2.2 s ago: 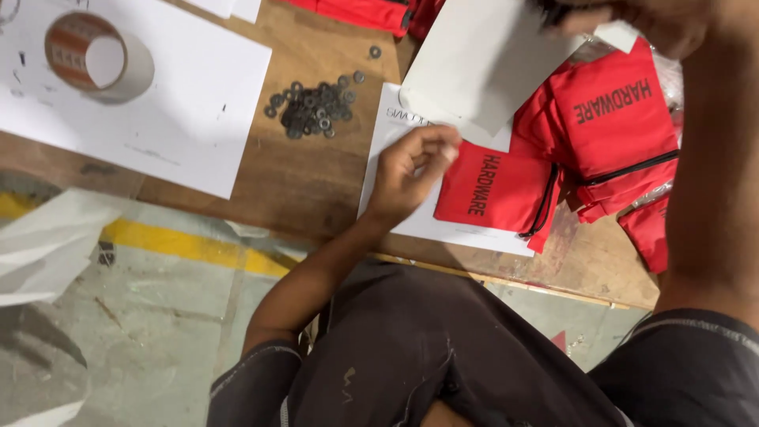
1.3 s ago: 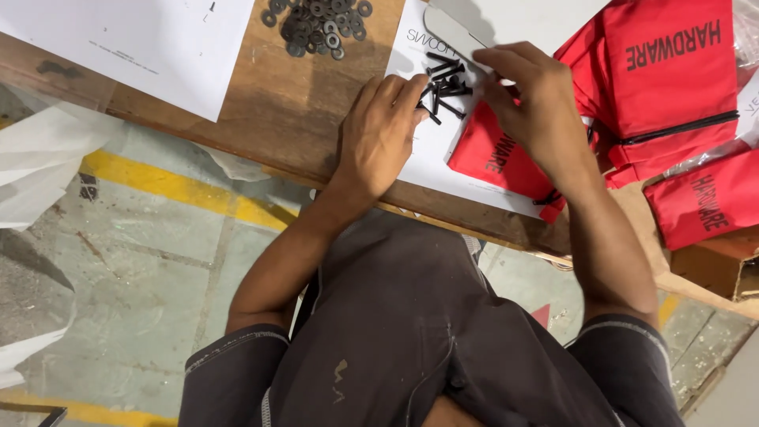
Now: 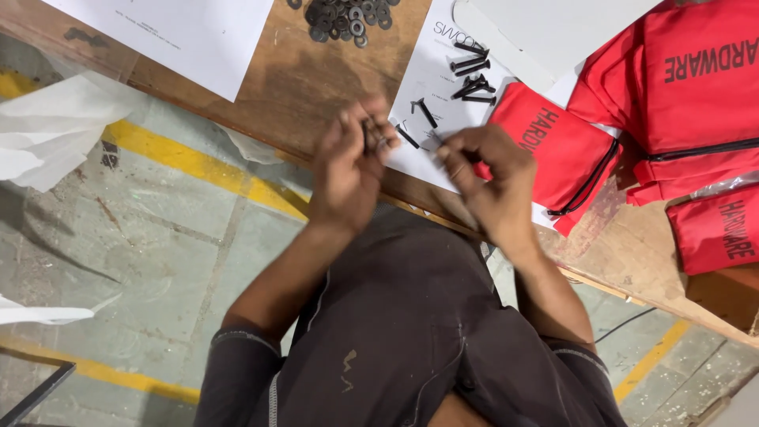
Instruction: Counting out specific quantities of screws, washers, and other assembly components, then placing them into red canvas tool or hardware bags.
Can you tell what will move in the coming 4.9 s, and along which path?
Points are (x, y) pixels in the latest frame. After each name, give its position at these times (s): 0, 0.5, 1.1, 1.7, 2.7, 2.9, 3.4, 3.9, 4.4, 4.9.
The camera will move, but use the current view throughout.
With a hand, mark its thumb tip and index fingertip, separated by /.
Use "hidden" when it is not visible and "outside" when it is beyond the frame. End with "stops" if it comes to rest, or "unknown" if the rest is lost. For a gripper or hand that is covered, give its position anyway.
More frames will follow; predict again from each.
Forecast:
bunch of black screws: (472, 75) (341, 157) (359, 146) (355, 140) (365, 118) (366, 119) (368, 118) (364, 116) stops
left hand: (347, 113)/(375, 106) (297, 130)/(357, 109) (325, 122)/(389, 102) (392, 136)/(395, 102) (326, 94)/(394, 70) stops
right hand: (449, 148)/(452, 143) (417, 143)/(420, 135) (424, 131)/(430, 125) (460, 121)/(462, 117) (479, 105)/(481, 92) (478, 105)/(482, 95) (426, 110)/(429, 98) (476, 94)/(475, 71) (460, 98)/(462, 83) (435, 116)/(437, 106)

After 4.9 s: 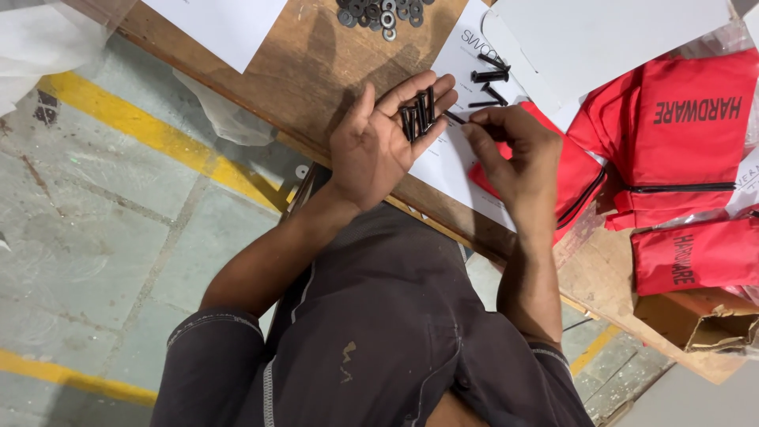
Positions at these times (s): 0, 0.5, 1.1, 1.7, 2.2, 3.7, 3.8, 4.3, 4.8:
left hand: (363, 83)/(434, 74) (362, 81)/(434, 74) (360, 83)/(434, 73) (355, 82)/(430, 71) (349, 84)/(432, 76) (381, 98)/(433, 76) (381, 97)/(434, 77) (384, 93)/(434, 75) (396, 95)/(445, 78)
right hand: (470, 125)/(474, 115) (490, 111)/(493, 89) (457, 140)/(464, 130) (485, 129)/(484, 108) (419, 144)/(425, 123) (490, 89)/(495, 72) (490, 88)/(496, 74) (486, 88)/(488, 65) (469, 112)/(477, 103)

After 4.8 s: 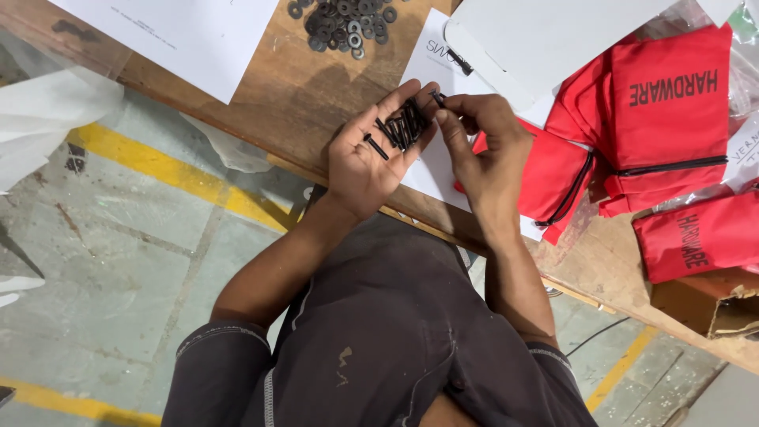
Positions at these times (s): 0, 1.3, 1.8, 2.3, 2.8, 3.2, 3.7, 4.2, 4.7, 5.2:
bunch of black screws: (401, 126) (424, 124) (430, 124) (372, 84) (479, 134) (542, 180) (608, 228) (595, 213) (572, 208) (570, 208)
red zippered hardware pouch: (543, 172) (543, 172) (543, 172) (543, 172) (543, 172) (543, 172) (514, 151) (526, 162) (558, 166) (558, 165)
left hand: (370, 105)/(417, 82) (391, 108)/(441, 85) (423, 132)/(446, 85) (331, 69)/(374, 33) (468, 119)/(496, 120) (581, 174)/(577, 150) (561, 200)/(582, 151) (566, 183)/(563, 171) (590, 216)/(586, 203) (590, 204)/(583, 201)
right hand: (441, 112)/(448, 102) (428, 149)/(453, 103) (440, 146)/(465, 105) (544, 128)/(538, 106) (559, 141)/(520, 126) (583, 181)/(561, 148) (657, 225)/(629, 208) (637, 203)/(603, 185) (599, 194)/(581, 186) (592, 202)/(571, 192)

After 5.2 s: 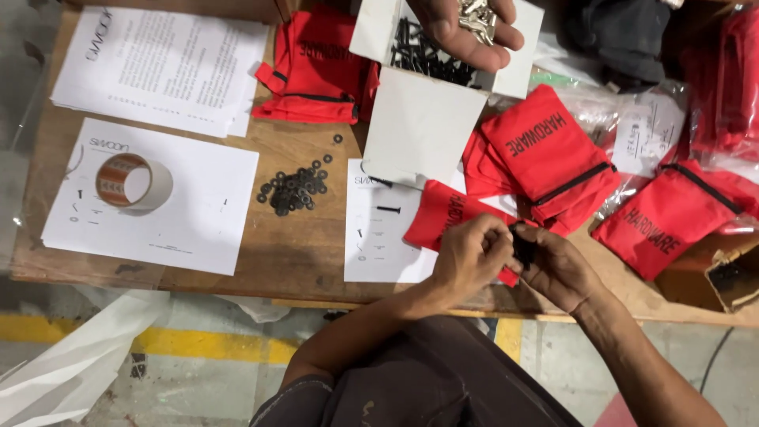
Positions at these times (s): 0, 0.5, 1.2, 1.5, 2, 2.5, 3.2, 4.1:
red zippered hardware pouch: (457, 225) (455, 220) (472, 231) (472, 227) (473, 220) (493, 205) (472, 234) (472, 234)
bunch of small silver metal fittings: (476, 19) (476, 19) (434, 122) (426, 154) (424, 173) (454, 213) (573, 326) (581, 247)
left hand: (508, 237)/(504, 237) (497, 227)/(499, 226) (416, 120)/(439, 92) (406, 119)/(430, 102) (409, 136)/(421, 148) (459, 173)/(468, 194) (640, 340)/(623, 331) (607, 290)/(607, 292)
right hand: (534, 231)/(516, 231) (507, 236)/(496, 238) (499, 241)/(484, 236) (496, 246)/(481, 227) (505, 241)/(489, 220) (533, 233)/(533, 218) (575, 306)/(570, 287) (615, 260)/(615, 246)

